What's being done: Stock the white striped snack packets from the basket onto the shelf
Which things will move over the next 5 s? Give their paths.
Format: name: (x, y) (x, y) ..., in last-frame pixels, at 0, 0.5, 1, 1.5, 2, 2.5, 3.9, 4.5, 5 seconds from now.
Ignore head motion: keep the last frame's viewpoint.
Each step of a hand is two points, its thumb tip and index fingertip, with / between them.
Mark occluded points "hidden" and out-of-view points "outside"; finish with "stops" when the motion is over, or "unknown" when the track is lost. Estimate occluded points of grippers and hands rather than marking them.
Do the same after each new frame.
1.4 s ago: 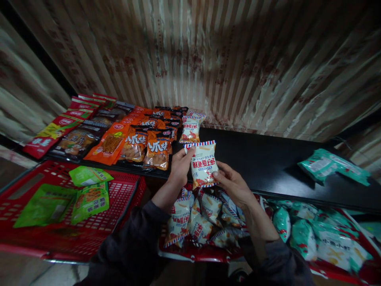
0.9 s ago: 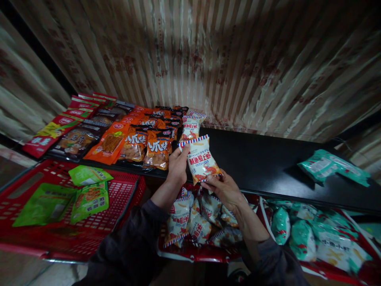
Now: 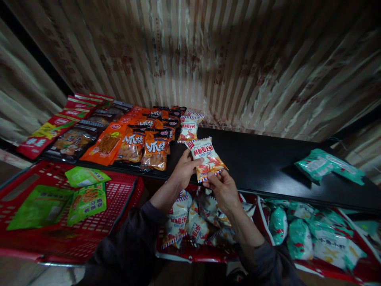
white striped snack packet: (205, 160) (207, 157) (209, 153) (202, 160) (205, 167) (213, 168) (218, 172) (211, 157) (232, 151)
left hand: (205, 159)/(198, 149) (206, 159)/(197, 147) (204, 151)/(205, 149) (198, 146)/(196, 150) (200, 151)/(202, 155) (212, 158)/(213, 157) (220, 167)/(217, 164) (209, 154)/(206, 153) (206, 155)/(207, 155)
right hand: (208, 172)/(211, 169) (216, 168)/(220, 170) (216, 175)/(209, 173) (203, 182)/(194, 180) (220, 167)/(221, 158) (220, 165)/(222, 157) (230, 162)/(224, 162) (207, 175)/(217, 157) (236, 161)/(243, 151)

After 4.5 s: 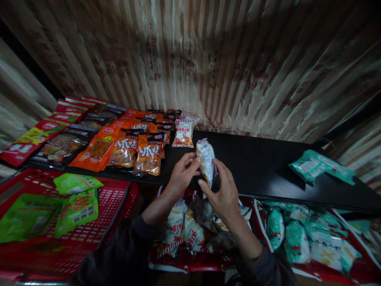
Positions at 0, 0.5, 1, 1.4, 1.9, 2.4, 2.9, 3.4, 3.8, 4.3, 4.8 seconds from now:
white striped snack packet: (206, 161) (226, 155) (211, 156) (209, 157) (203, 159) (192, 144) (180, 139) (181, 142) stops
left hand: (203, 158)/(201, 157) (200, 159)/(201, 159) (207, 163)/(203, 163) (203, 163)/(200, 165) (196, 165)/(194, 162) (184, 159)/(183, 149) (183, 166)/(181, 146) (182, 165)/(180, 148) stops
right hand: (202, 179)/(212, 160) (231, 164)/(238, 154) (223, 164)/(220, 159) (211, 170)/(216, 159) (208, 169)/(209, 162) (195, 154)/(199, 147) (184, 149)/(189, 143) (184, 153)/(187, 145) (185, 153)/(188, 146) (186, 149)/(189, 143) (193, 134)/(192, 136)

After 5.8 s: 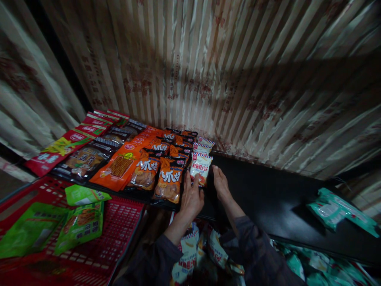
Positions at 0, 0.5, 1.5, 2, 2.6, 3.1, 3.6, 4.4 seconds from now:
white striped snack packet: (217, 248) (217, 248) (217, 248) (220, 253) (224, 212) (230, 200) (231, 199) (227, 193)
left hand: (199, 191)/(197, 174) (201, 193)/(199, 175) (216, 250)/(224, 239) (220, 242)/(221, 248) (216, 193)/(212, 198) (221, 186)/(215, 186) (228, 190)/(222, 189) (220, 181)/(215, 184)
right hand: (215, 167)/(211, 165) (219, 171)/(214, 168) (233, 232)/(226, 232) (237, 231)/(229, 232) (249, 216)/(239, 202) (257, 208)/(249, 201) (258, 207)/(247, 200) (252, 208)/(245, 207)

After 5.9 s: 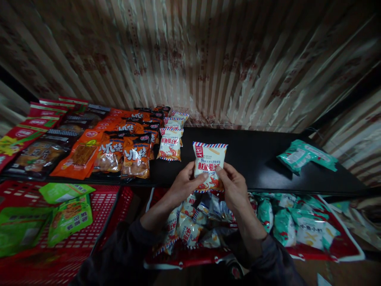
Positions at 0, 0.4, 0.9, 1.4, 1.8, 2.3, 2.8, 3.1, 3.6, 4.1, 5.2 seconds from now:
white striped snack packet: (209, 167) (212, 164) (214, 161) (214, 161) (211, 156) (210, 150) (209, 151) (205, 151) (195, 161) (184, 159) (193, 165)
left hand: (211, 175)/(207, 166) (210, 175)/(208, 168) (203, 168)/(206, 167) (204, 171)/(206, 169) (201, 167)/(200, 162) (199, 164)/(196, 160) (198, 165)/(195, 153) (197, 162)/(196, 151) (184, 152)/(186, 156) unknown
right hand: (216, 167)/(215, 162) (220, 164)/(220, 159) (221, 162)/(220, 159) (220, 161)/(219, 160) (219, 162)/(219, 157) (213, 168)/(216, 157) (215, 167)/(220, 154) (213, 174)/(212, 158) (202, 182)/(189, 177) (200, 183)/(199, 175) (213, 169)/(214, 169)

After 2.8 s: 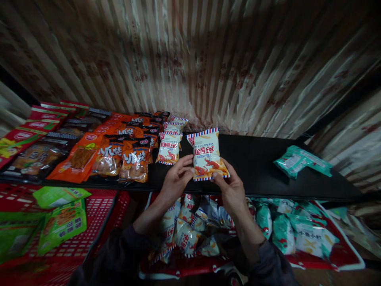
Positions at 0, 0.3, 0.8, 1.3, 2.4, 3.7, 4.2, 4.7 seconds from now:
white striped snack packet: (207, 155) (203, 155) (193, 165) (182, 163) (192, 169) (195, 187) (205, 178) (214, 169)
left hand: (196, 169)/(194, 157) (195, 166)/(194, 155) (183, 157)/(185, 160) unknown
right hand: (213, 171)/(218, 159) (211, 178)/(210, 162) (200, 187)/(188, 181) (199, 187)/(197, 180) (211, 173)/(212, 173) (201, 184)/(196, 179) (214, 171)/(208, 175) (226, 166)/(218, 167)

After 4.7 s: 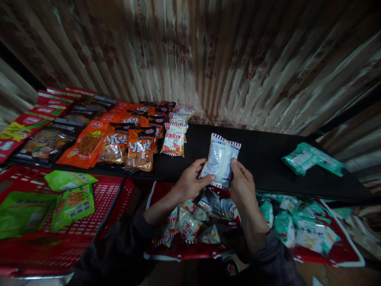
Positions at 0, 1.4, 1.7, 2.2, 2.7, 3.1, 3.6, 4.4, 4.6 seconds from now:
white striped snack packet: (220, 161) (212, 151) (221, 153) (230, 154) (206, 165) (200, 164) (196, 166) (195, 160) (201, 156)
left hand: (218, 178)/(211, 162) (203, 166)/(205, 156) (208, 178)/(214, 163) (215, 181)/(222, 170) (201, 155)/(199, 152) (198, 155)/(193, 154) (195, 153)/(191, 155) (191, 152)/(190, 152) (195, 159)/(192, 153)
right hand: (232, 158)/(224, 160) (219, 162)/(227, 152) (216, 165)/(218, 152) (233, 157)/(227, 154) (213, 164)/(209, 160) (203, 172)/(201, 163) (195, 176)/(196, 165) (199, 167)/(195, 163) (204, 161)/(201, 160)

